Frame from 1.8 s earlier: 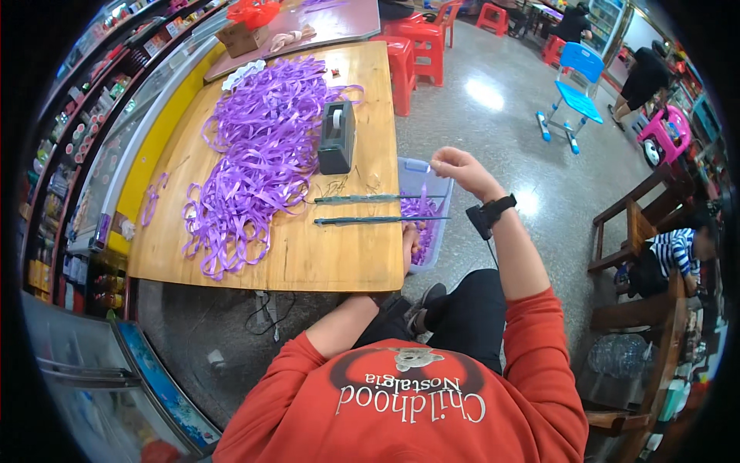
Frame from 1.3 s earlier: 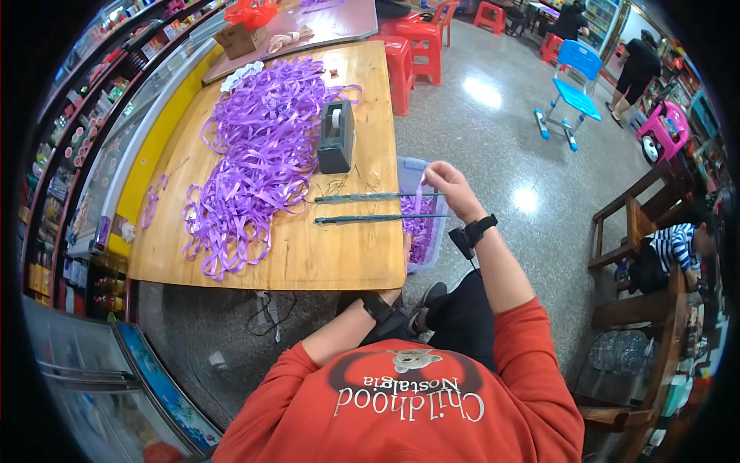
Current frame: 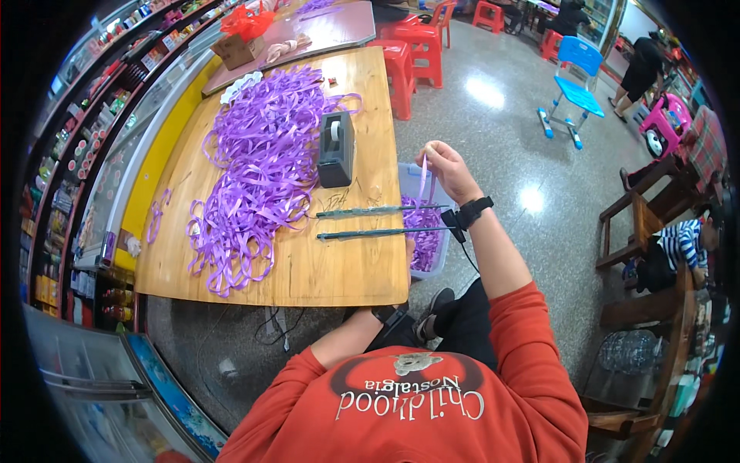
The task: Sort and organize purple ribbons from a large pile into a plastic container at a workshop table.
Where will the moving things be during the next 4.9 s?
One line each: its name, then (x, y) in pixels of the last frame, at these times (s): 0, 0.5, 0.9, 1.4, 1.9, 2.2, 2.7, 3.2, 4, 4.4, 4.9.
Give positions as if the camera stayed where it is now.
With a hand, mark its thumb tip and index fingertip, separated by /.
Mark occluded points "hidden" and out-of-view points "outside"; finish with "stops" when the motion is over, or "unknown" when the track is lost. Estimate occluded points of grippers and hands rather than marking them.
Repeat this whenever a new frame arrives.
purple ribbon strand: (423, 188) (419, 217) (420, 241) (420, 258) (420, 262) (421, 264) (421, 239) (420, 243) (419, 243) (428, 250) (469, 240)
left hand: (410, 245)/(402, 238) (413, 243)/(414, 244) (417, 274)/(423, 273) (417, 311)/(424, 307) (421, 299)/(423, 301) (423, 262)/(416, 259) (423, 269)/(417, 264) (421, 269)/(417, 266) (420, 277)/(418, 273) (429, 269)/(432, 270) (437, 274)/(435, 256)
right hand: (429, 150)/(422, 154) (427, 222)/(412, 195) (413, 238)/(413, 241) (416, 308)/(412, 315) (414, 319)/(413, 328) (416, 324)/(415, 332) (433, 250)/(435, 236) (432, 262)/(417, 255) (429, 262)/(422, 254) (421, 208)/(435, 213) (480, 239)/(483, 242)

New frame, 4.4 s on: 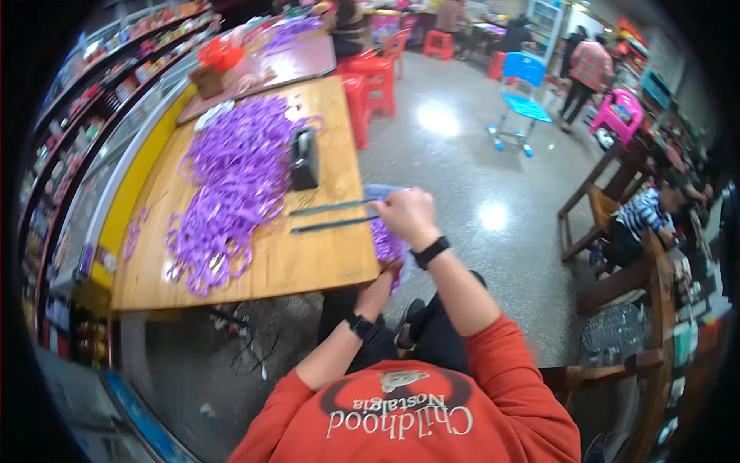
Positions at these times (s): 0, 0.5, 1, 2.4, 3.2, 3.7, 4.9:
purple ribbon strand: (391, 245) (428, 228) (393, 312) (384, 313) (388, 329) (382, 321) (412, 215)
left hand: (394, 266)/(398, 267) (402, 267)/(398, 251) (389, 287)/(396, 291) (379, 308)/(378, 314) (381, 309)/(381, 328) (375, 299)/(373, 318) (413, 231)/(408, 216)
right hand: (380, 204)/(394, 209) (437, 226)/(441, 230) (397, 298)/(403, 293) (390, 310)/(391, 307) (391, 319)/(398, 322) (392, 308)/(389, 315) (417, 186)/(408, 186)

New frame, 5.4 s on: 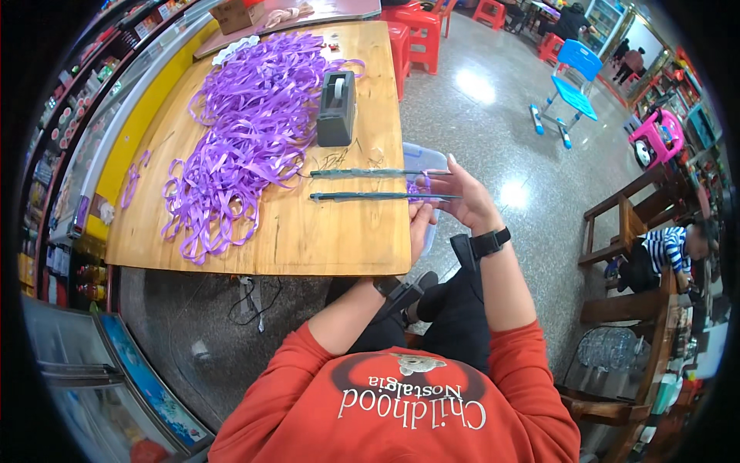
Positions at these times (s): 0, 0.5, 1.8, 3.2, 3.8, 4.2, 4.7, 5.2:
purple ribbon strand: (427, 189) (419, 205) (420, 247) (426, 156) (418, 167) (425, 195) (418, 208) (417, 186)
left hand: (429, 208)/(434, 205) (415, 243)/(425, 245) (422, 315)/(418, 313) (399, 329)/(412, 288) (400, 294)/(407, 276) (407, 235)/(403, 218) (417, 272)/(410, 278) (416, 284)/(411, 286)
right hand: (448, 166)/(431, 170) (412, 214)/(408, 212) (436, 296)/(431, 268) (435, 118)/(429, 112) (418, 147)/(422, 147) (412, 215)/(420, 224) (428, 250)/(425, 267) (418, 236)/(420, 236)

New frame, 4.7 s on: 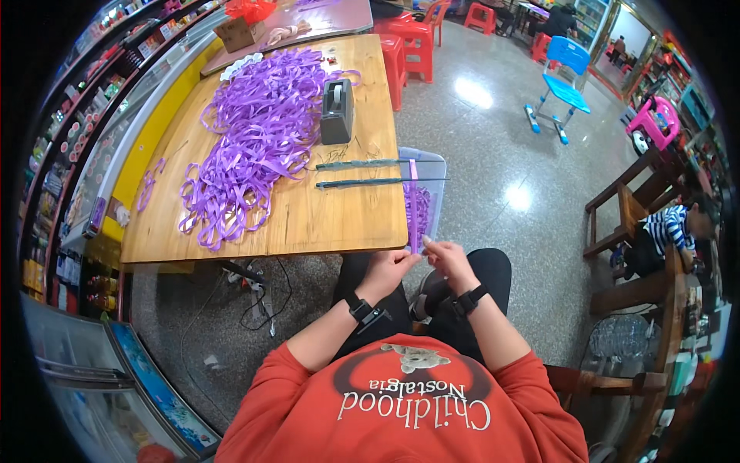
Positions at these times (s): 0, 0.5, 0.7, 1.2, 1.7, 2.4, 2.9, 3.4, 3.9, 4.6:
purple ribbon strand: (414, 199) (411, 178) (414, 176) (410, 194) (413, 201) (415, 172) (413, 166) (414, 179) (416, 177) hidden
left hand: (417, 258)/(411, 265) (416, 269)/(413, 272) (414, 266)/(409, 271) (393, 242)/(393, 233) (416, 251)/(420, 257) (409, 255)/(416, 261) (391, 257)/(395, 251) (420, 211)/(413, 196) (416, 201)/(416, 195) (415, 202)/(412, 193)
right hand: (427, 238)/(425, 254) (415, 222)/(417, 225) (417, 185)/(427, 173) (406, 244)/(399, 250) (431, 254)/(425, 247) (434, 175)/(428, 166) (411, 134)/(415, 131) (423, 174)/(429, 180) (421, 189)/(422, 196) (342, 101)/(345, 108)

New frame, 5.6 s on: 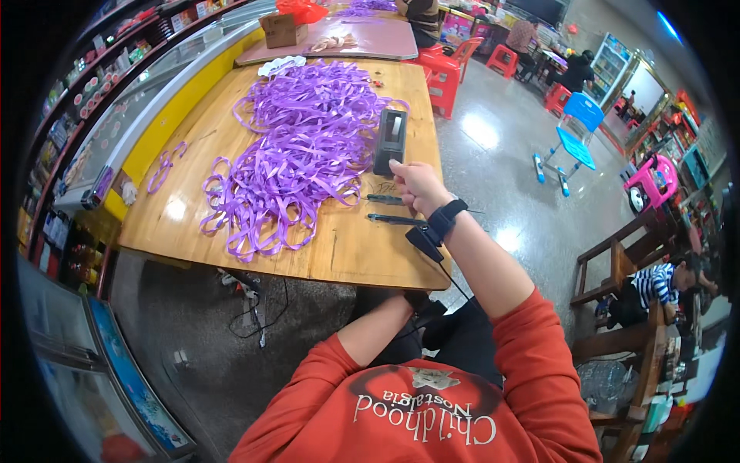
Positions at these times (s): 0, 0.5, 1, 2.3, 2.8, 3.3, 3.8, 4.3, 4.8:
piece of clear tape: (392, 162) (480, 181) (453, 215) hidden (458, 212) (455, 214) hidden hidden hidden
right hand: (391, 162)/(399, 175) (480, 184)/(485, 195) (456, 216)/(462, 215) (451, 217)/(459, 208) (463, 216)/(462, 204) (462, 218)/(460, 202) (461, 216)/(463, 198) (463, 227)/(451, 228) (451, 227)/(448, 224)

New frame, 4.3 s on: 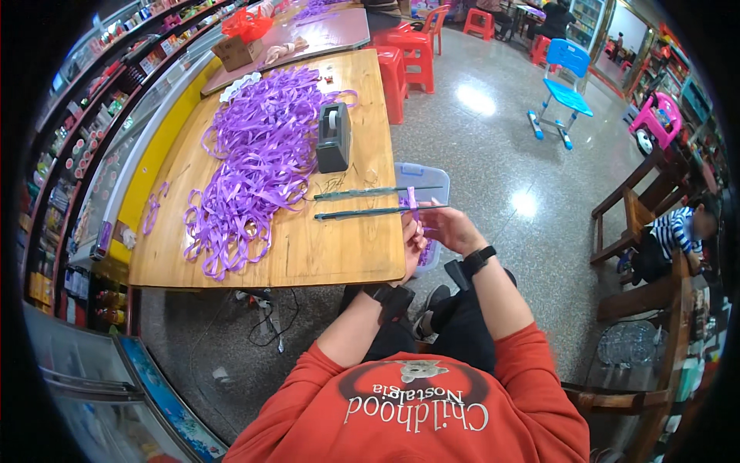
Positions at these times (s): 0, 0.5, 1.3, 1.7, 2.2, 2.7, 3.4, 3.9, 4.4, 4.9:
right hand: (431, 205)/(419, 209) (422, 207)/(417, 205) (420, 197)/(407, 203) (443, 189)/(428, 198) (422, 197)/(429, 207) (404, 186)/(411, 184) (428, 195)/(439, 200) (425, 198)/(418, 202) (413, 203)/(409, 203) (410, 198)/(404, 200)

